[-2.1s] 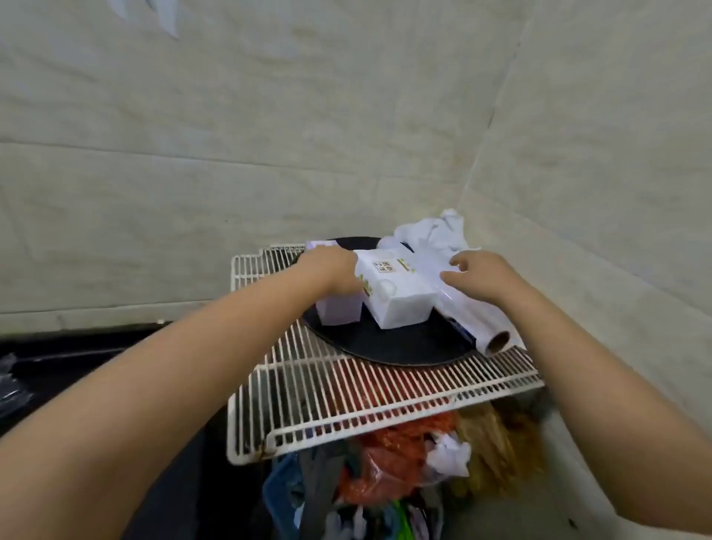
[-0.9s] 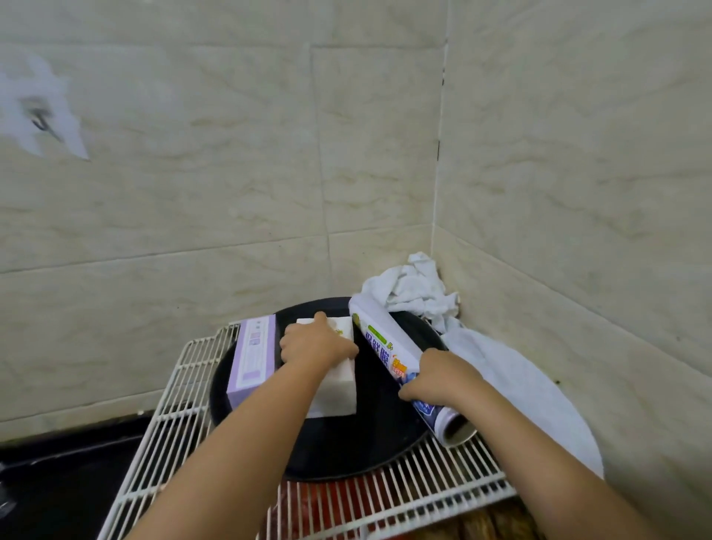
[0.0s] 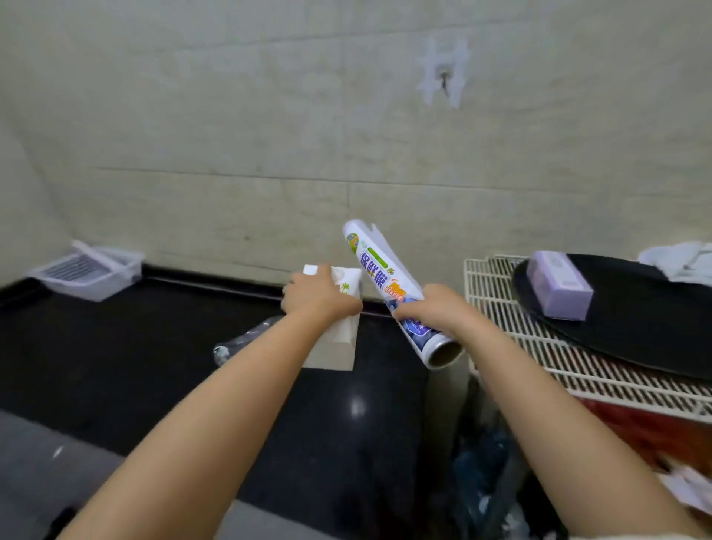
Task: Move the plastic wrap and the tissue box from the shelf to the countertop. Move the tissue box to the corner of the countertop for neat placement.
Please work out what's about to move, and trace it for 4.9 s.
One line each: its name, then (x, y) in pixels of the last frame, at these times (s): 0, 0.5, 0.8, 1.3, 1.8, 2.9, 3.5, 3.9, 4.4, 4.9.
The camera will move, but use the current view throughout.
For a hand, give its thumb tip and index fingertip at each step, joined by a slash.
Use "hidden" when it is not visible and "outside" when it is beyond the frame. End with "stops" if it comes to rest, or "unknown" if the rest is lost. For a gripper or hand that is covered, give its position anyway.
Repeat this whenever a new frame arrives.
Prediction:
full white tissue pack: (333, 320) (115, 394) (119, 359) (156, 343) (161, 338) hidden hidden hidden (160, 339) (160, 339)
thick plastic wrap roll: (398, 292) (203, 345) (188, 328) (195, 340) (200, 334) hidden hidden hidden (198, 345) (198, 345)
printed paper sleeve with white inside: (396, 292) (201, 346) (186, 328) (194, 341) (198, 335) hidden hidden hidden (204, 348) (204, 348)
purple cardboard box: (558, 284) (558, 284) (558, 284) (558, 284) (558, 284) (558, 284) (558, 284) (561, 281) (493, 253) (208, 379)
left hand: (356, 304)/(330, 274) (136, 372)/(112, 356) (136, 342)/(118, 329) (175, 338)/(161, 321) (178, 334)/(175, 318) (477, 379)/(482, 358) (614, 287)/(591, 275) (580, 295)/(558, 271) (483, 252)/(457, 241) (202, 376)/(181, 367)
right hand: (389, 317)/(401, 311) (200, 366)/(217, 358) (184, 345)/(202, 339) (181, 357)/(203, 358) (182, 364)/(204, 358) (519, 416)/(563, 421) (711, 318)/outside (652, 281)/(663, 282) (510, 258)/(509, 244) (254, 355)/(263, 347)

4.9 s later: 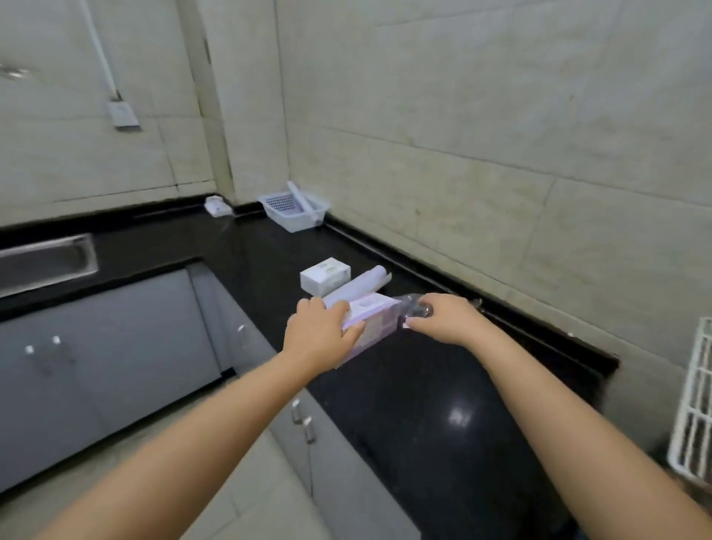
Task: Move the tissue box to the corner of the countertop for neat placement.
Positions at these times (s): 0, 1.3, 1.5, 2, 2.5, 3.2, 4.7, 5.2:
full white tissue pack: (325, 276) (325, 276) (325, 276) (325, 276) (325, 277) (322, 255) (154, 213) (153, 215)
purple cardboard box: (365, 324) (291, 259) stops
crumpled opened tissue pack: (218, 206) (218, 206) hidden hidden hidden hidden (205, 201) (188, 209)
left hand: (359, 320)/(344, 305) (292, 267)/(290, 259) (299, 274)/(301, 264) (310, 269)/(319, 269) (316, 284)/(324, 271) (316, 259)/(326, 239) (158, 217)/(144, 206) (157, 218)/(141, 209)
right hand: (406, 321)/(414, 317) (326, 276)/(336, 279) (331, 277)/(344, 282) (331, 291)/(340, 295) (328, 286)/(336, 289) (338, 262)/(351, 262) (208, 206)/(219, 202) (192, 211)/(196, 214)

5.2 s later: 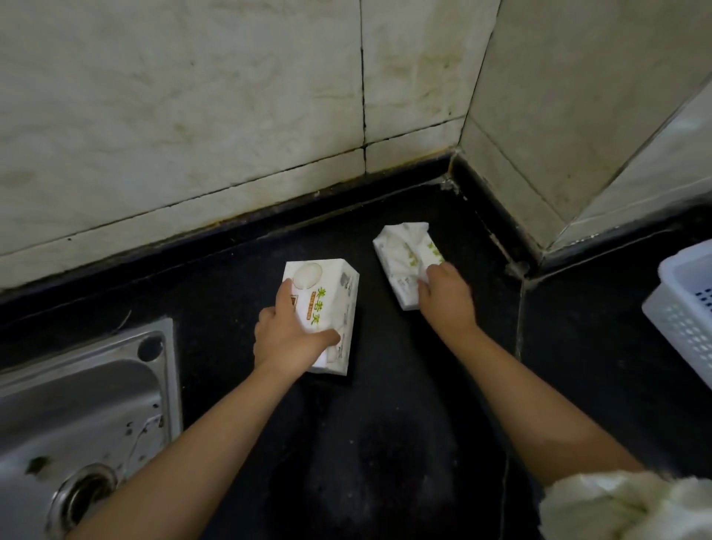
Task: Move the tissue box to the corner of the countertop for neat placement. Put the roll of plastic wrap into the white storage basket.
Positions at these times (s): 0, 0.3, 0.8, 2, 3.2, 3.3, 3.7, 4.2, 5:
full white tissue pack: (323, 313) (347, 288) (474, 225) (482, 245) stops
crumpled opened tissue pack: (408, 263) (415, 267) (408, 256) (431, 256) hidden hidden hidden hidden (424, 267)
left hand: (336, 332)/(289, 275) (366, 303)/(313, 253) (508, 225)/(438, 207) (451, 268)/(413, 250) unknown
right hand: (424, 275)/(430, 281) (440, 291)/(446, 267) (577, 316)/(565, 300) (541, 307)/(533, 288) unknown

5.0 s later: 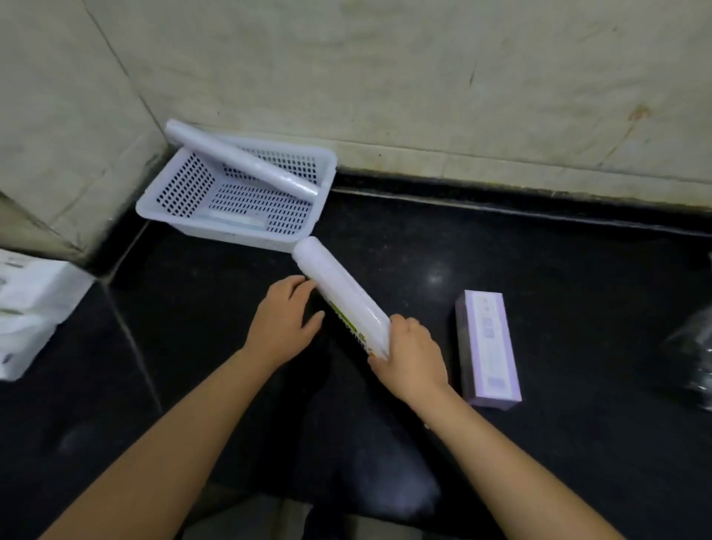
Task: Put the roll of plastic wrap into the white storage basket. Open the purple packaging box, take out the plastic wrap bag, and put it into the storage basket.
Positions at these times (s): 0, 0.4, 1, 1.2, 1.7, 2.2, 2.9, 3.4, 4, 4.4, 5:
thick plastic wrap roll: (358, 315) (315, 336) (317, 344) (318, 342) (303, 260) (324, 171) (261, 133) (228, 149) (242, 164) stops
printed paper sleeve with white inside: (358, 318) (321, 340) (340, 357) (343, 356) (329, 342) stops
thin plastic wrap roll: (243, 160) (243, 160) (243, 160) (243, 160) (243, 160) (243, 160) (224, 181) (234, 186) (243, 189) (223, 173) (229, 181)
left hand: (320, 313)/(310, 280) (289, 334)/(287, 305) (280, 332)/(289, 301) (282, 325)/(284, 298) (235, 279)/(231, 241) (222, 175)/(222, 163) (192, 200)/(208, 179) (207, 201)/(216, 174) (205, 213)/(219, 193) (272, 191)/(275, 180) (471, 362)/(468, 344)
right hand: (371, 350)/(389, 325) (329, 377)/(350, 338) (323, 362)/(344, 334) (324, 362)/(341, 344) (314, 282)/(322, 246) (317, 182)/(333, 159) (256, 149)/(271, 125) (237, 167)/(245, 150) (266, 180)/(265, 155) (338, 170)/(338, 146) (534, 369)/(528, 341)

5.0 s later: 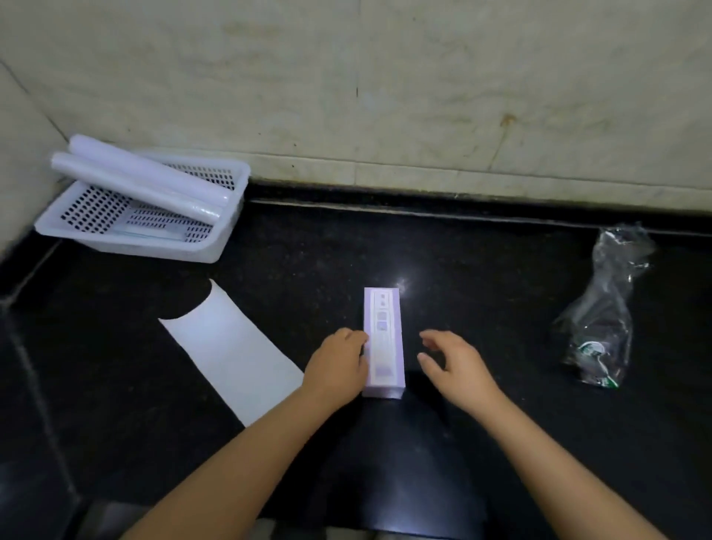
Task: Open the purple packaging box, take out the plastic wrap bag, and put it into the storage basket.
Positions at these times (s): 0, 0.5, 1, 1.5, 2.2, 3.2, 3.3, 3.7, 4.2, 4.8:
purple cardboard box: (384, 341) (388, 334) (357, 357) (218, 384) (184, 404) (189, 428) (192, 432) (172, 428) (163, 424) (181, 432)
bundle of translucent plastic bags: hidden hidden hidden hidden hidden hidden hidden (135, 440) (147, 422) (165, 435)
left hand: (364, 352)/(365, 337) (308, 369)/(314, 340) (315, 413)/(307, 341) (174, 435)/(158, 382) (123, 455)/(108, 402) (100, 516)/(102, 460) (102, 518)/(108, 457) (83, 534)/(81, 474) (90, 524)/(70, 478) (89, 522)/(82, 477)
right hand: (418, 354)/(417, 329) (359, 381)/(394, 359) (396, 339)/(382, 358) (197, 410)/(201, 338) (106, 395)/(132, 355) (136, 445)/(176, 419) (142, 454)/(172, 444) (193, 407)/(209, 359) (116, 485)/(100, 481) (115, 444)/(100, 422)

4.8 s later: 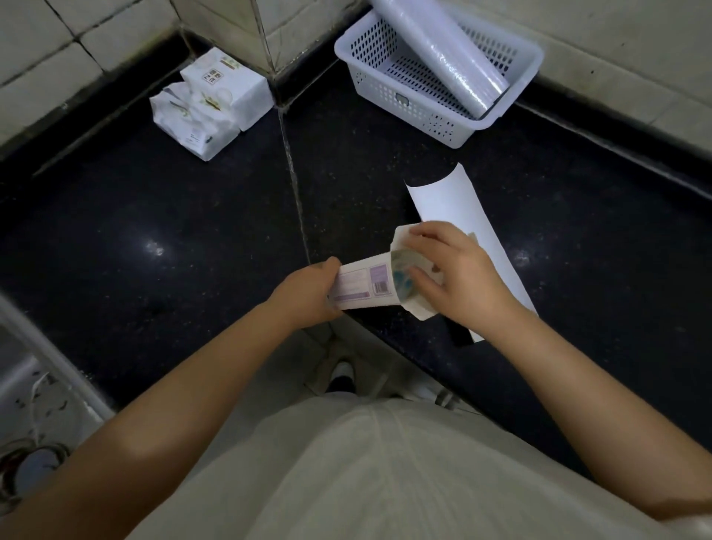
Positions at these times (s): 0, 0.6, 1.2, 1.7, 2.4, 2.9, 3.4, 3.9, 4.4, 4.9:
purple cardboard box: (369, 282) (380, 282) (368, 280) (368, 274) (377, 266) (392, 282) (392, 282) (392, 282) hidden hidden
bundle of translucent plastic bags: (405, 279) (426, 276) (408, 280) (429, 263) (520, 221) (472, 225) (441, 167) (443, 112) (459, 67) (477, 81)
left hand: (341, 309)/(339, 276) (346, 302)/(344, 268) (343, 302)/(343, 246) (341, 293)/(347, 248) (347, 219)/(383, 192) (430, 253)/(466, 216) (385, 220)/(407, 150) (397, 122)/(408, 104) (424, 72)/(447, 36) (396, 99)/(396, 103)
right hand: (414, 268)/(404, 245) (412, 288)/(412, 254) (420, 305)/(404, 268) (454, 268)/(450, 263) (575, 251)/(568, 235) (519, 215)/(505, 225) (478, 175)/(479, 175) (458, 135)/(501, 63) (478, 96)/(486, 78) (493, 100)/(502, 83)

